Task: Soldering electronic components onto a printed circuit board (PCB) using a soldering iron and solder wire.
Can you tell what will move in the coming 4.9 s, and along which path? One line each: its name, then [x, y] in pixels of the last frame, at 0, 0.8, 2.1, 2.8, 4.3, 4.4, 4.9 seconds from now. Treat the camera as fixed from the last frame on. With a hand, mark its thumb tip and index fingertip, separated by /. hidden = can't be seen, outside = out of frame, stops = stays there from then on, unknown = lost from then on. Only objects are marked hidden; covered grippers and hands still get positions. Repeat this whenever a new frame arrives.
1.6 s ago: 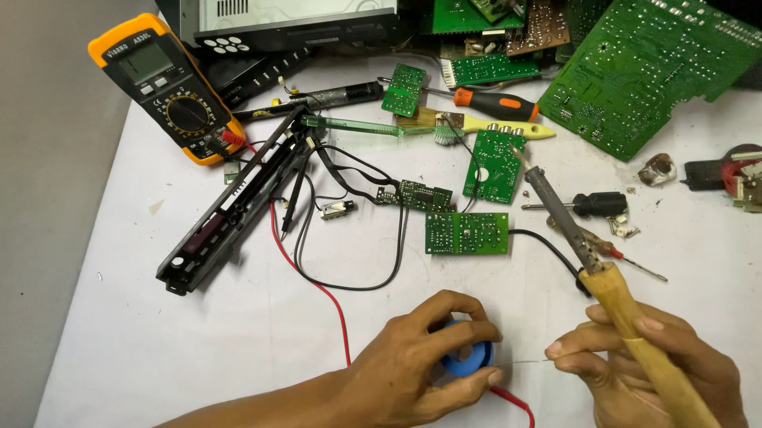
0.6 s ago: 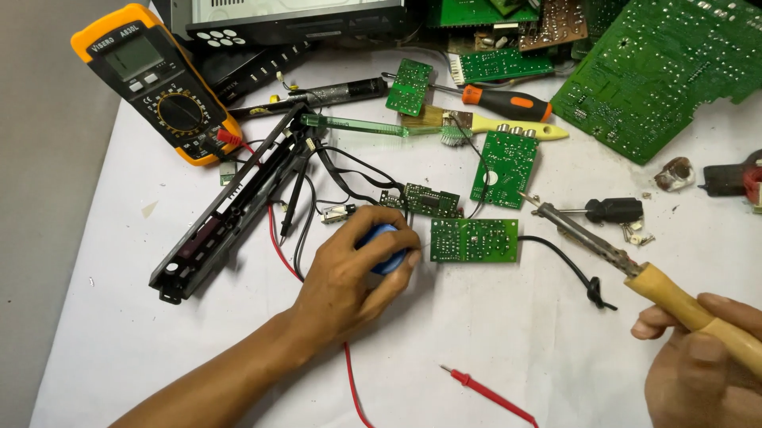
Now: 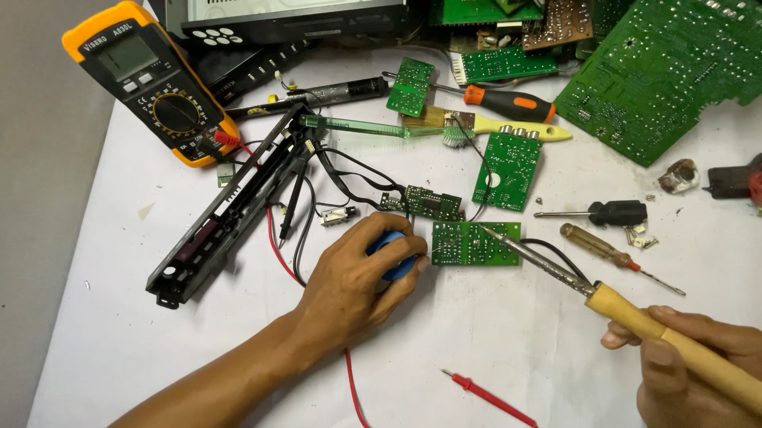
wooden-handled soldering iron: [612, 304] [600, 304] [599, 303] [598, 303] [595, 305] [596, 304] [605, 307]
right hand: [650, 323]/[650, 320] [627, 324]/[639, 308] [635, 316]/[610, 325] [619, 325]/[633, 312] [631, 319]/[606, 328] [624, 328]/[614, 326] [640, 328]/[637, 313]

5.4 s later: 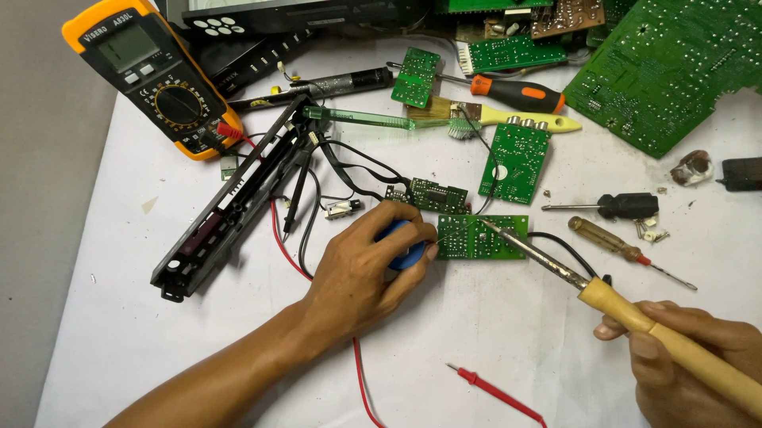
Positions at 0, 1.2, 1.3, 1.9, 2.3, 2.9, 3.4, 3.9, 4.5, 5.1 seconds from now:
wooden-handled soldering iron: [604, 297] [603, 298] [605, 298] [659, 287] [652, 279] [616, 289] [612, 290] [610, 291] [627, 287] [632, 286]
right hand: [629, 320]/[643, 310] [626, 323]/[634, 317] [624, 321]/[629, 324] [724, 327]/[709, 297] [714, 313]/[702, 288] [654, 306]/[660, 301] [647, 313]/[653, 300] [643, 313]/[650, 300] [665, 312]/[680, 297] [674, 310]/[679, 298]

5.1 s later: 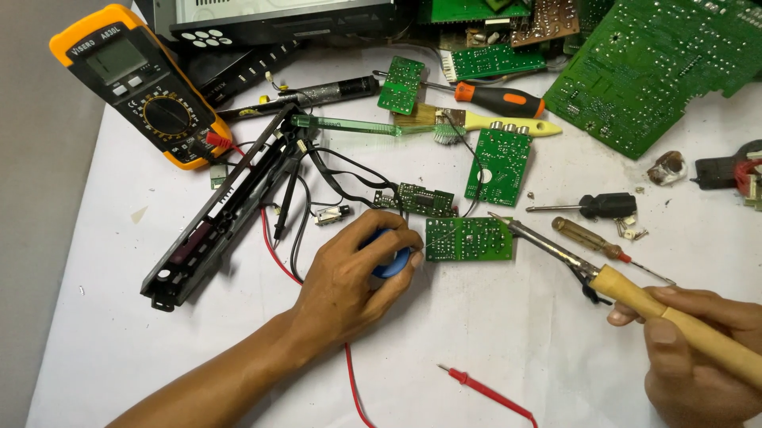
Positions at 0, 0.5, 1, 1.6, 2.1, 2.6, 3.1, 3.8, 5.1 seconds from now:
wooden-handled soldering iron: [616, 284] [610, 292] [604, 291] [598, 296] [605, 294] [601, 294] [648, 268] [635, 278] [625, 280]
blue solder wire spool: [386, 253] [387, 254] [386, 253] [389, 254] [394, 254] [394, 256] [397, 267] stops
left hand: [416, 256]/[417, 246] [417, 258]/[418, 246] [417, 258]/[418, 247] [418, 258]/[419, 245] [424, 259]/[425, 245] [422, 262]/[424, 245] [427, 270]/[429, 258] [426, 268]/[426, 258] [431, 271]/[427, 249]
right hand: [655, 306]/[660, 294] [648, 314]/[658, 298] [642, 315]/[648, 298] [630, 315]/[631, 307] [643, 321]/[650, 303] [635, 320]/[640, 303] [710, 299]/[688, 282] [692, 307]/[681, 290] [682, 306]/[671, 291]

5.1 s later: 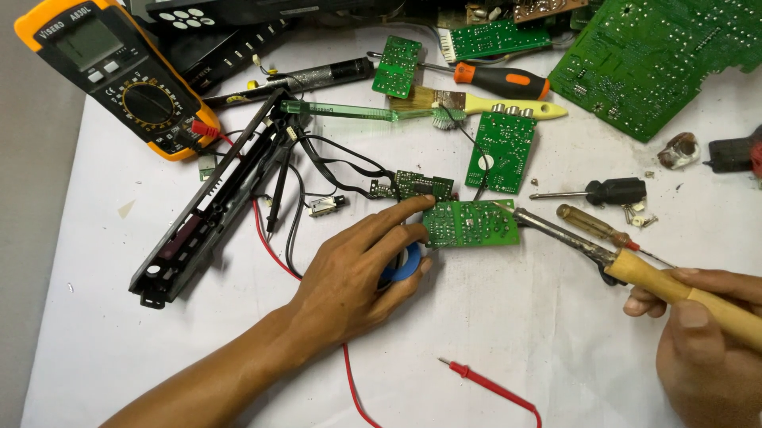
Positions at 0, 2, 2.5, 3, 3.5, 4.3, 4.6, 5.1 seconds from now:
wooden-handled soldering iron: [632, 269] outside outside outside outside outside outside outside
blue solder wire spool: [396, 259] [370, 250] [379, 251] [385, 252] stops
left hand: [430, 264]/[426, 240] [405, 241]/[399, 242] [408, 248]/[403, 241] [412, 249]/[409, 240] [413, 249]/[408, 240] [414, 251]/[410, 238] stops
right hand: [693, 296]/[681, 280] outside outside outside outside outside outside outside

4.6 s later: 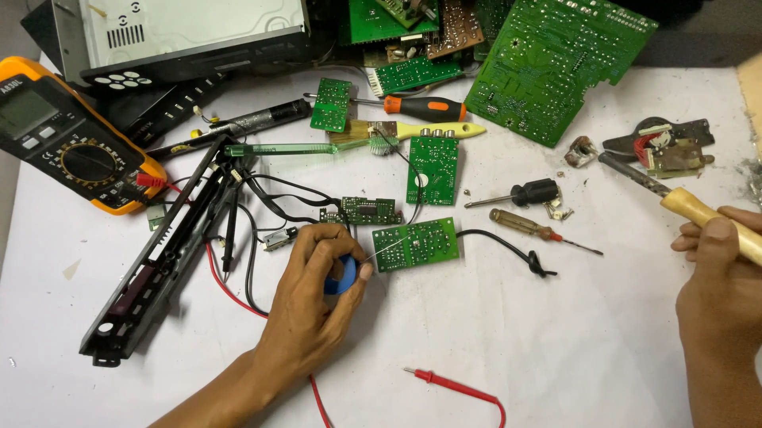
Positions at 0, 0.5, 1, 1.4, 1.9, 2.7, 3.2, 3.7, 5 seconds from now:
wooden-handled soldering iron: [685, 204] [696, 215] [581, 275] [561, 277] [559, 277] [556, 278] [554, 280] [553, 279] [565, 277]
blue solder wire spool: [339, 273] [341, 274] [350, 274] [354, 275] [355, 273] [358, 270] stops
left hand: [365, 270]/[360, 257] [366, 270]/[363, 256] [378, 273]/[370, 260] [379, 274]/[374, 258] stops
right hand: [724, 223]/[720, 211] [749, 247]/[730, 229] [626, 298]/[627, 281] [596, 294]/[609, 279] [596, 296]/[609, 280] [590, 296]/[606, 280] [589, 297]/[603, 281] [586, 298]/[600, 281] [600, 297]/[607, 277]

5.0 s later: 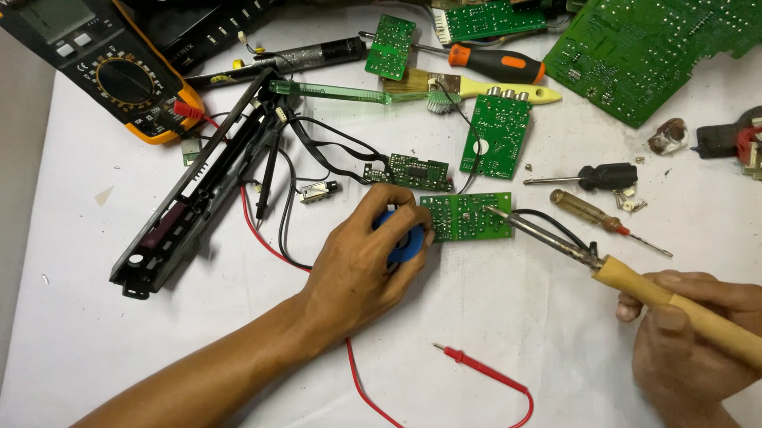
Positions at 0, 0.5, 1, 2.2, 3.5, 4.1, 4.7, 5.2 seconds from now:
right hand: [661, 302]/[668, 281] [674, 305]/[682, 284] [659, 302]/[675, 283] [665, 316]/[679, 293] [658, 298]/[675, 279] stops

